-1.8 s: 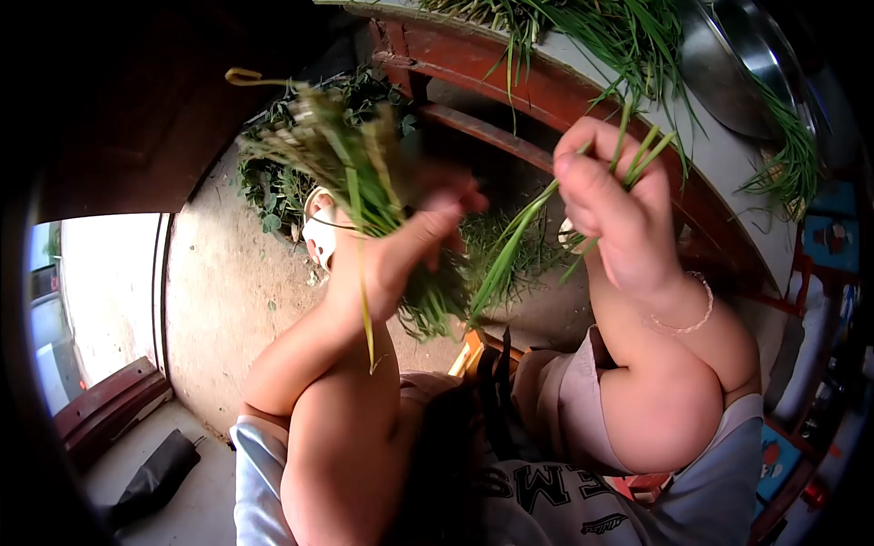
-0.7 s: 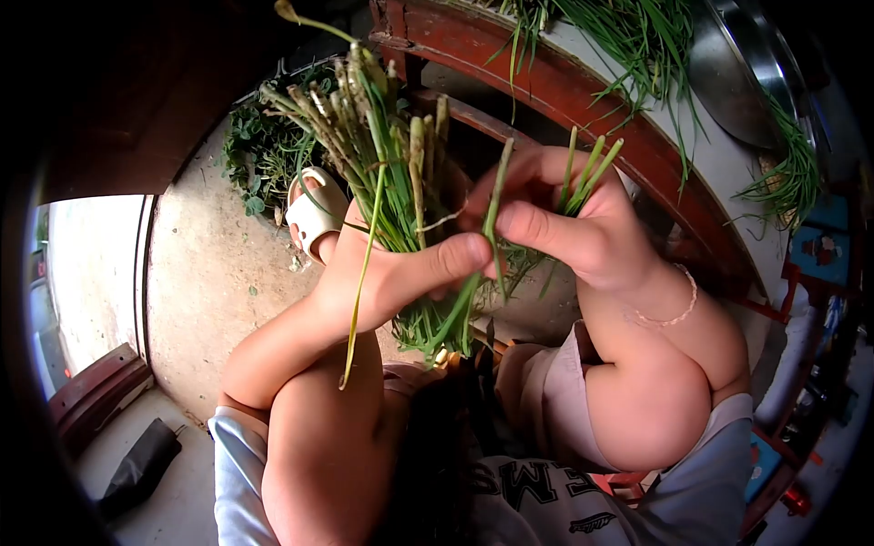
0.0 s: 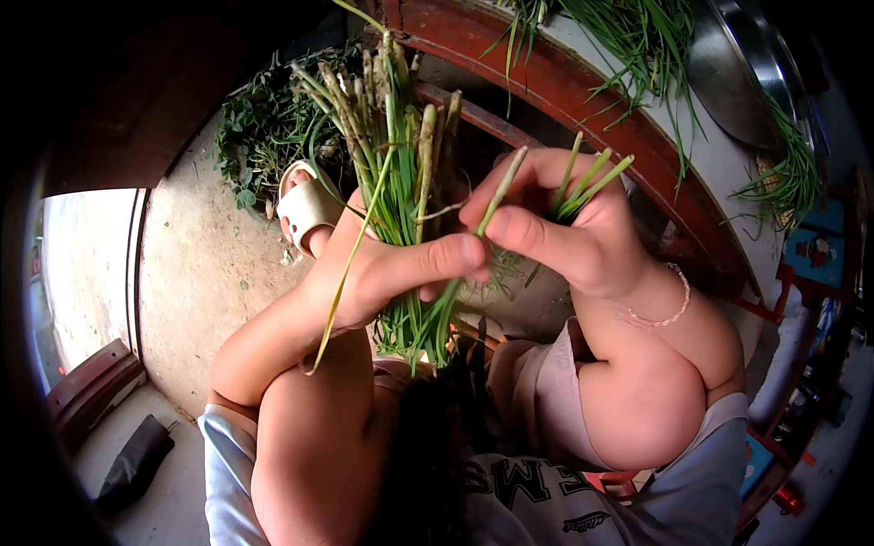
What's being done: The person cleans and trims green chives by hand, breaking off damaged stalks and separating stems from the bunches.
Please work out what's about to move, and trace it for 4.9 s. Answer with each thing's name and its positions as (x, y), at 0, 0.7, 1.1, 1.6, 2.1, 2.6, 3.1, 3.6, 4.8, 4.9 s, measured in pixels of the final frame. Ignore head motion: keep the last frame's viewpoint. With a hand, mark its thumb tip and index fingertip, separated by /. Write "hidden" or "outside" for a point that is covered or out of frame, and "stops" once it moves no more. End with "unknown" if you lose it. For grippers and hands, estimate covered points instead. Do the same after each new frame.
large bunch of untrimmed chives: (395, 212) (391, 206) (386, 207) (376, 205) (377, 204) (375, 199) (377, 203) (381, 196) (263, 216) (274, 224)
small bunch of trimmed chives: (565, 207) (627, 170) (581, 202) (598, 178) (569, 198) (560, 201) (600, 166) (539, 203) (671, 183) (668, 185)
left hand: (489, 254)/(478, 230) (475, 241)/(459, 228) (472, 238)/(452, 210) (467, 243)/(444, 212) (463, 225)/(446, 221) (457, 230)/(454, 195) (445, 219)/(456, 222) (468, 201)/(467, 188) (196, 140)/(206, 139) (218, 134)/(230, 133)
right hand: (492, 227)/(480, 225) (580, 122)/(581, 135) (503, 218)/(497, 188) (530, 167)/(532, 171) (484, 203)/(484, 184) (473, 200)/(481, 208) (547, 111)/(548, 137) (480, 203)/(446, 186) (750, 97)/(754, 108) (749, 97)/(751, 105)

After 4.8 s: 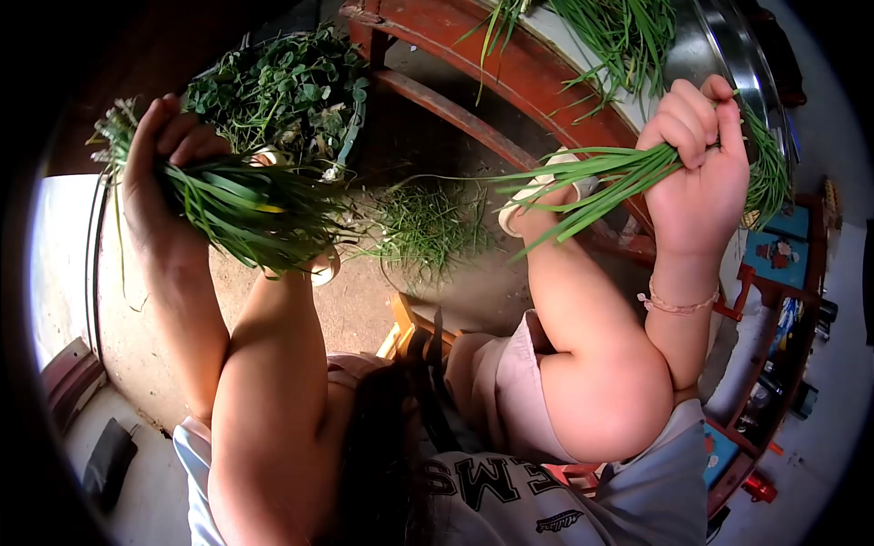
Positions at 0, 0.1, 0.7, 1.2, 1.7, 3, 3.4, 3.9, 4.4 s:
large bunch of untrimmed chives: (218, 191) (229, 199) (261, 203) (371, 195) (376, 183) (354, 193) (356, 183) (129, 198) (174, 168)
small bunch of trimmed chives: (642, 169) (638, 172) (623, 194) (520, 155) (547, 152) hidden (741, 236) (808, 244) (773, 182)
left hand: (160, 107)/(169, 106) (182, 100)/(193, 98) (258, 112)/(296, 98) (407, 225)/(467, 201) (418, 199)/(462, 176) (416, 198)/(434, 205) (497, 213)/(520, 181) (162, 88)/(201, 43) (155, 69)/(171, 53)
right hand: (727, 93)/(731, 101) (725, 93)/(728, 99) (719, 91)/(704, 71) (436, 157)/(427, 145) (475, 143)/(484, 160) (746, 374)/(738, 350) (643, 183)/(622, 166) (816, 187)/(786, 205) (826, 176)/(817, 185)

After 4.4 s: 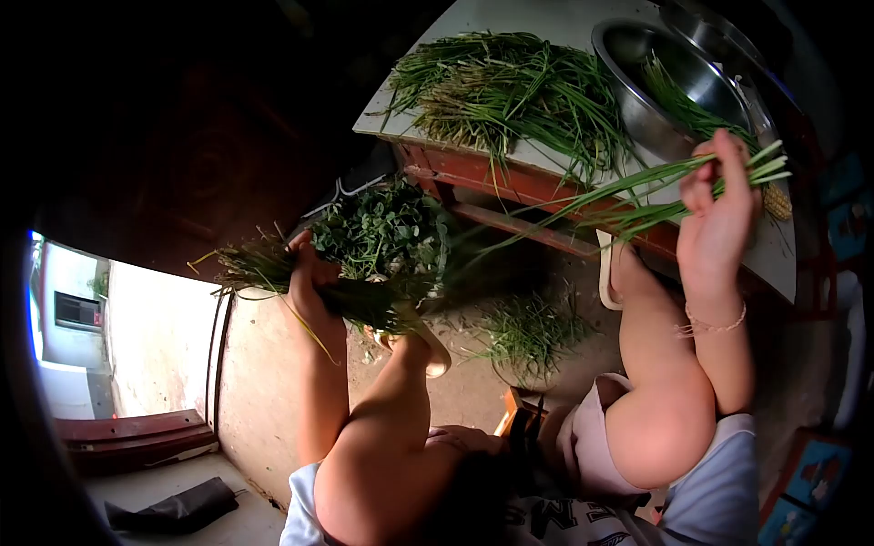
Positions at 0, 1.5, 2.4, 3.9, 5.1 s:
large bunch of untrimmed chives: (328, 291) (408, 281) stops
small bunch of trimmed chives: (669, 188) (519, 260) (566, 203) (516, 253) (504, 268)
left hand: (307, 244)/(311, 234) (462, 291)/(455, 283) (452, 295)/(448, 285) (452, 290)/(457, 274) (467, 297)/(461, 269)
right hand: (720, 134)/(716, 151) (476, 282)/(483, 283) (532, 193)/(536, 202) (474, 260)/(482, 265) (474, 278)/(476, 269)

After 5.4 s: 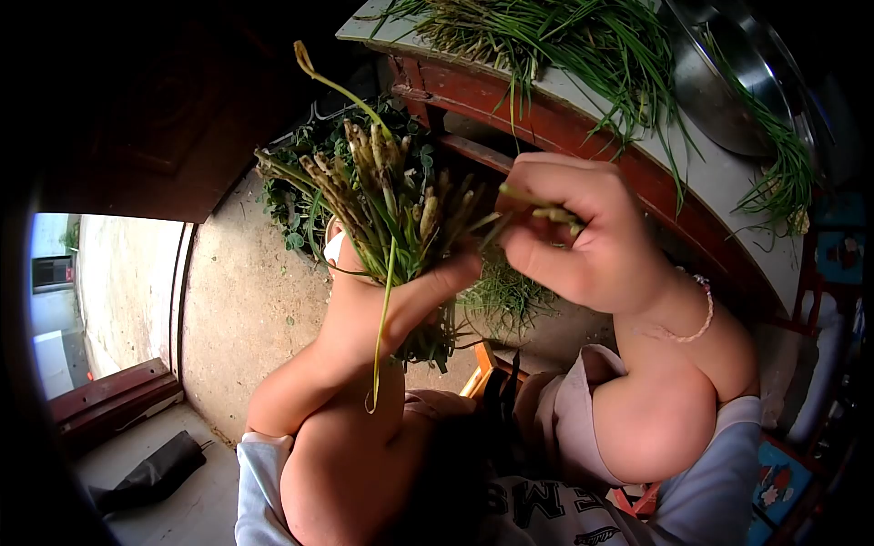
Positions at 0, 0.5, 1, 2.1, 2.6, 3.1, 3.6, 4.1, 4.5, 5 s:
large bunch of untrimmed chives: (399, 243) (396, 244) (399, 237) (296, 239) (359, 229) (389, 231) (329, 217) (320, 212) (386, 230) (389, 228)
small bunch of trimmed chives: (560, 221) (584, 190) (541, 213) (540, 201) (522, 215) (517, 216) (534, 224) (523, 228) (513, 224) (508, 225)
left hand: (472, 268)/(464, 247) (460, 253)/(453, 245) (483, 248)/(470, 205) (303, 185)/(323, 212) (418, 216)/(419, 216) (465, 251)/(457, 232) (375, 185)/(375, 173) (367, 180)/(369, 178) (470, 258)/(456, 218) (459, 227)/(462, 220)
right hand: (516, 232)/(522, 222) (523, 204)/(555, 219) (483, 227)/(461, 224) (492, 188)/(461, 199) (484, 205)/(463, 213) (485, 211)/(460, 217) (518, 184)/(473, 187) (492, 203)/(457, 216) (482, 224)/(448, 224) (479, 227)/(448, 226)

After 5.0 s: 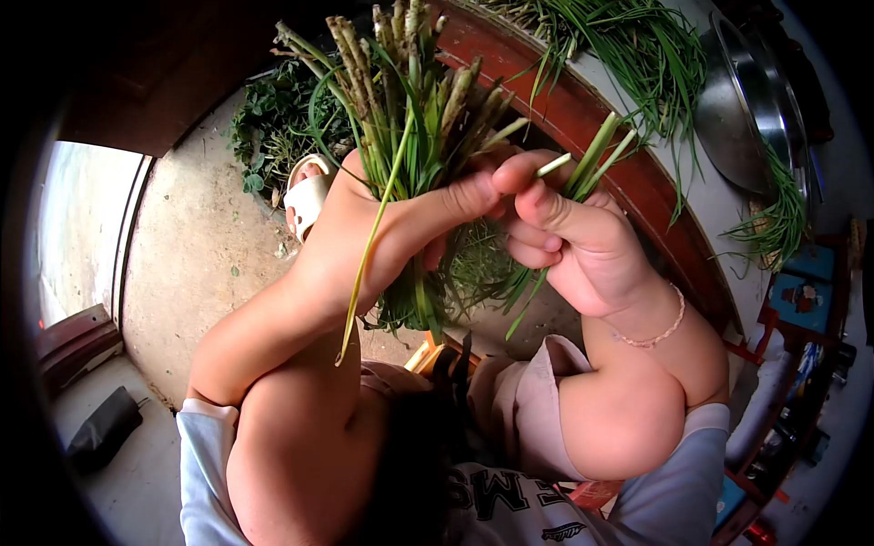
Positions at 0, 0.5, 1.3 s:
large bunch of untrimmed chives: (410, 171) (335, 173) (406, 163)
small bunch of trimmed chives: (568, 198) (582, 202) (590, 188)
left hand: (504, 187)/(499, 180) (357, 91)/(363, 148) (494, 202)/(488, 165)
right hand: (534, 192)/(492, 183) (569, 165)/(525, 146) (542, 181)/(511, 177)

